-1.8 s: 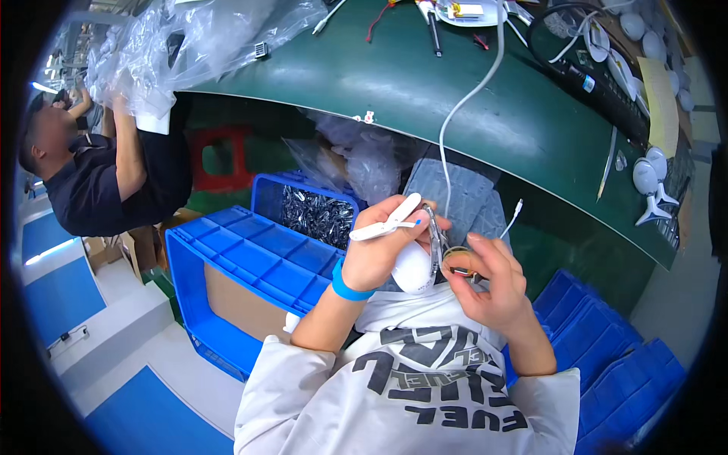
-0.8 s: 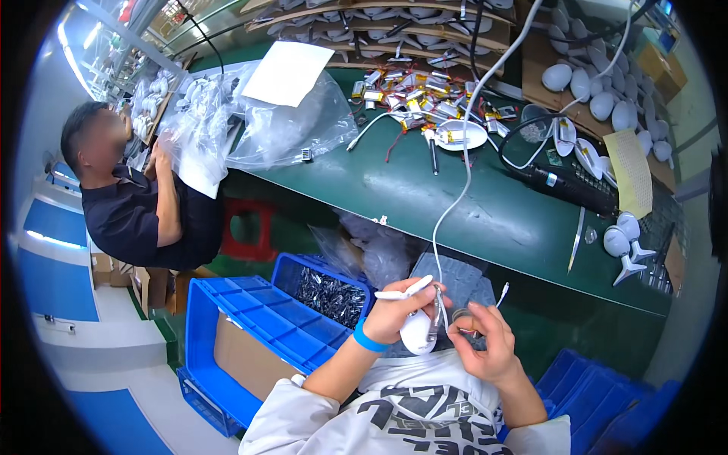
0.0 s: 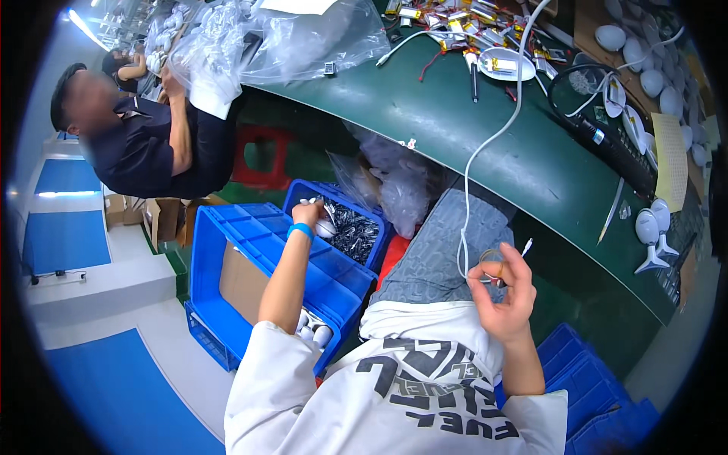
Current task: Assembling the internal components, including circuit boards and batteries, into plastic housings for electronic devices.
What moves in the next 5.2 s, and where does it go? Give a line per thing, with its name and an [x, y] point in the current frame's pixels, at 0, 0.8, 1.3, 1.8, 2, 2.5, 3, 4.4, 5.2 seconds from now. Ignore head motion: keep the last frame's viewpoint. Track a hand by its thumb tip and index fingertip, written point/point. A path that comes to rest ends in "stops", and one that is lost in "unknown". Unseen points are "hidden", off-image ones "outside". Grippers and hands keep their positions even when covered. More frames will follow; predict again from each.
white oval device housing with Y-shaped stand: [323, 226] [403, 274] [433, 250] [429, 108] [431, 94] [398, 86] stops
thin white diffuser strip: [466, 254] [472, 256] [553, 196] [561, 163] stops
yellow flex circuit with wires and metal joint: [491, 271] [503, 275] [560, 225] [580, 197] [590, 204] [604, 201] [607, 205] [631, 228] [514, 246]
small translucent plastic bag: hidden hidden hidden hidden hidden hidden hidden [373, 170] [458, 267]
left hand: [323, 202]/[322, 205] [415, 237]/[419, 230] [445, 215]/[447, 187] [432, 81]/[426, 59] [427, 68]/[411, 45] [361, 178]/[366, 175] [398, 175]/[392, 174] [379, 173]/[380, 173] [446, 261]/[476, 244]
right hand: [472, 281]/[503, 246] [477, 288]/[515, 246] [549, 224]/[568, 201] [563, 196]/[591, 162] [575, 191]/[602, 159] [587, 193]/[611, 166] [591, 203]/[613, 178] [616, 212]/[633, 199] [483, 261]/[515, 211]

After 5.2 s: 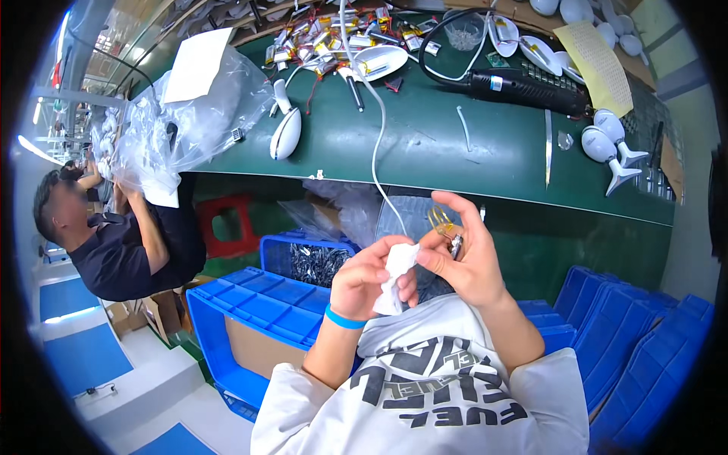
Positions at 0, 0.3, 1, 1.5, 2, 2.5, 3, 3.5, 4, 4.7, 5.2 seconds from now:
yellow flex circuit with wires and metal joint: [447, 230] [445, 235] [437, 234] [438, 243] [448, 241] [464, 222] [472, 217] [474, 228] [443, 271] [460, 279] [460, 268]
small translucent plastic bag: [397, 271] [403, 266] [405, 246] [390, 239] [393, 243] [405, 245] [414, 246] [412, 226] [418, 224] [398, 253] [394, 253]
curved chrome lamp arm: hidden hidden hidden hidden hidden hidden hidden [401, 246] [405, 242] [400, 262] [393, 268]
left hand: [380, 271]/[409, 243] [415, 279]/[405, 242] [397, 249]/[405, 229] [389, 249]/[394, 225] [408, 270]/[393, 241] [380, 255]/[396, 228] [394, 252]/[404, 226] [386, 242]/[401, 214] [384, 240]/[403, 220] [365, 260]/[373, 227] [364, 262]/[389, 229]
right hand: [419, 257]/[437, 196] [420, 258]/[439, 203] [413, 250]/[427, 203] [410, 266]/[433, 209] [413, 260]/[436, 212] [431, 238]/[449, 197] [439, 236]/[466, 189] [439, 231]/[480, 184] [418, 265]/[459, 222] [420, 281]/[464, 239] [416, 287]/[457, 225]

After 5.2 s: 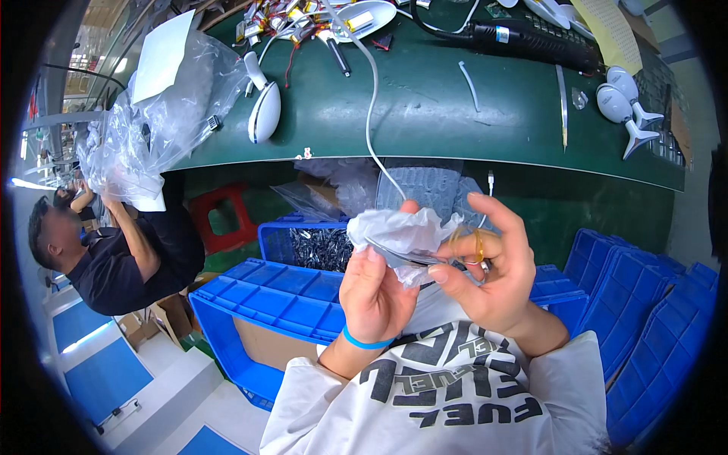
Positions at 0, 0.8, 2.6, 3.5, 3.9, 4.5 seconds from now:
yellow flex circuit with wires and metal joint: [480, 249] [485, 245] [486, 235] [455, 236] [523, 132] [514, 123]
curved chrome lamp arm: [403, 256] [403, 252] [409, 245] [414, 263] [331, 235] [360, 207]
left hand: [368, 251]/[393, 209] [366, 251]/[387, 208] [314, 160]/[322, 157] [404, 287]/[416, 232] [322, 257]/[320, 215] [360, 224]/[344, 183]
right hand: [431, 275]/[473, 199] [438, 274]/[483, 193] [442, 261]/[478, 191] [457, 247]/[428, 215] [487, 127]/[541, 76] [491, 109]/[517, 67]

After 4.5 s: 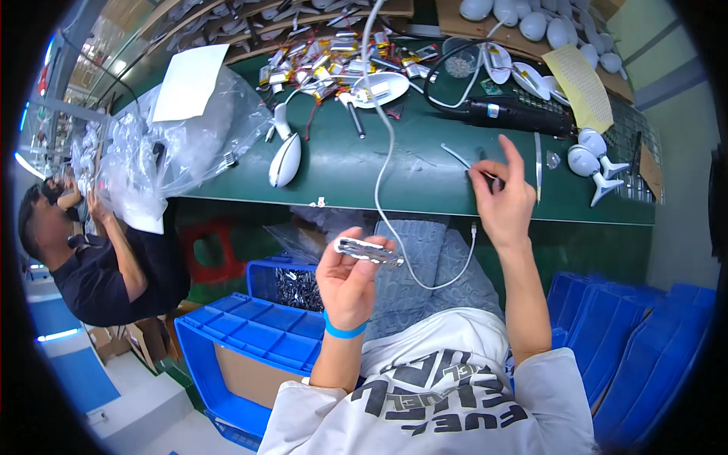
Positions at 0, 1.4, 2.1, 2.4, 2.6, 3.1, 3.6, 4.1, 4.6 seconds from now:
thin white diffuser strip: [457, 156] [407, 270] [401, 271] [399, 267] hidden hidden hidden hidden hidden
yellow flex circuit with wires and metal joint: [496, 184] [462, 307] [469, 248] [464, 245] [465, 244] [428, 266] [421, 262] [435, 263] [438, 258]
curved chrome lamp arm: [369, 251] [405, 266] [401, 268] [399, 266] [395, 264] [418, 266] [422, 258] [426, 251] [422, 245]
left hand: [368, 266]/[355, 231] [402, 285]/[392, 245] [367, 265]/[381, 248] [367, 265]/[378, 252] [367, 258]/[369, 251] [407, 269]/[413, 257] [402, 260]/[409, 254] [401, 262]/[404, 252] [400, 263]/[401, 252]
right hand: [477, 173]/[502, 138] [457, 281]/[479, 249] [431, 273]/[457, 208] [433, 271]/[460, 202] [439, 270]/[473, 198] [434, 278]/[433, 230] [428, 289]/[421, 247] [427, 273]/[440, 263] [428, 271]/[438, 251]

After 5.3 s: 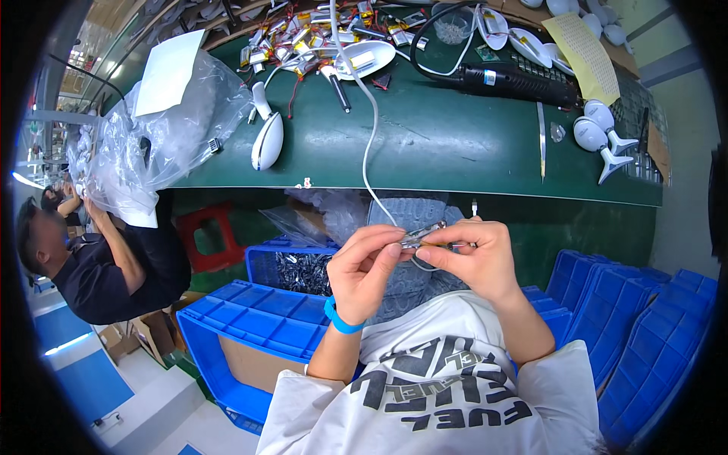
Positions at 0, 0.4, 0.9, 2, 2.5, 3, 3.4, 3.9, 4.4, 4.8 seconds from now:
yellow flex circuit with wires and metal joint: [444, 246] [449, 244] [447, 245] [464, 255] [465, 253] [453, 239] [450, 236] [439, 241] [433, 239] [436, 245]
curved chrome lamp arm: [421, 235] [420, 241] [421, 230] [419, 236] [411, 236] [406, 241] [407, 223] [398, 234] [399, 236] [404, 238]
left hand: [396, 248]/[400, 237] [407, 250]/[413, 236] [409, 248]/[415, 228] [412, 249]/[415, 242] [417, 253]/[412, 242] [415, 258]/[408, 250] [401, 244]/[394, 236] [391, 253]/[384, 247] stops
right hand: [422, 258]/[428, 243] [430, 247]/[439, 239] [423, 240]/[449, 224] [430, 241]/[466, 215] [432, 241]/[463, 214] [431, 244]/[446, 209] [432, 252]/[442, 222] [431, 260]/[441, 236] [432, 255]/[441, 233] [429, 262]/[433, 243]

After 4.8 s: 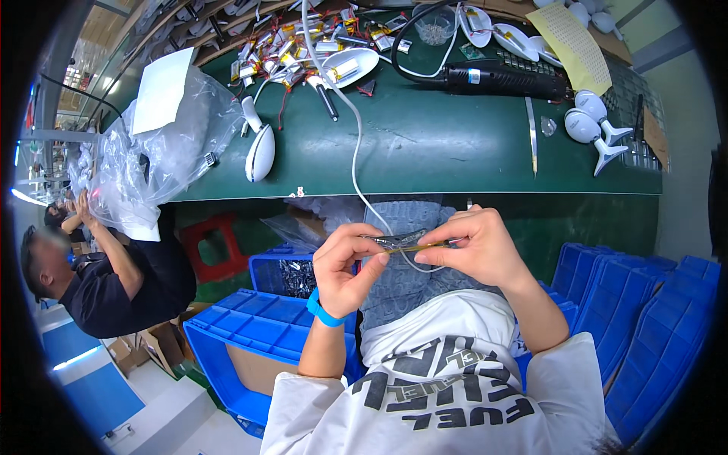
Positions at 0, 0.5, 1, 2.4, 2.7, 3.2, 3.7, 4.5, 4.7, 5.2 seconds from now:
yellow flex circuit with wires and metal joint: [430, 246] [443, 238] [445, 247] [439, 266] [440, 264] [439, 262] [440, 266] stops
curved chrome lamp arm: [398, 240] [407, 238] [402, 243] [417, 225] [419, 224] [425, 224] stops
left hand: [384, 256]/[379, 251] [395, 257]/[392, 249] [403, 258]/[400, 250] [410, 251]/[398, 234] [411, 252]/[400, 234] [414, 249]/[403, 236] [417, 252]/[407, 232] [401, 256]/[403, 232] [397, 252]/[399, 233] [409, 258]/[406, 230]
right hand: [422, 263]/[426, 244] [426, 249]/[432, 241] [424, 249]/[444, 246] [415, 251]/[443, 233] [414, 253]/[443, 230] [415, 249]/[443, 228] [417, 250]/[445, 233] [425, 251]/[434, 231] [425, 252]/[433, 234] [421, 255]/[434, 233]

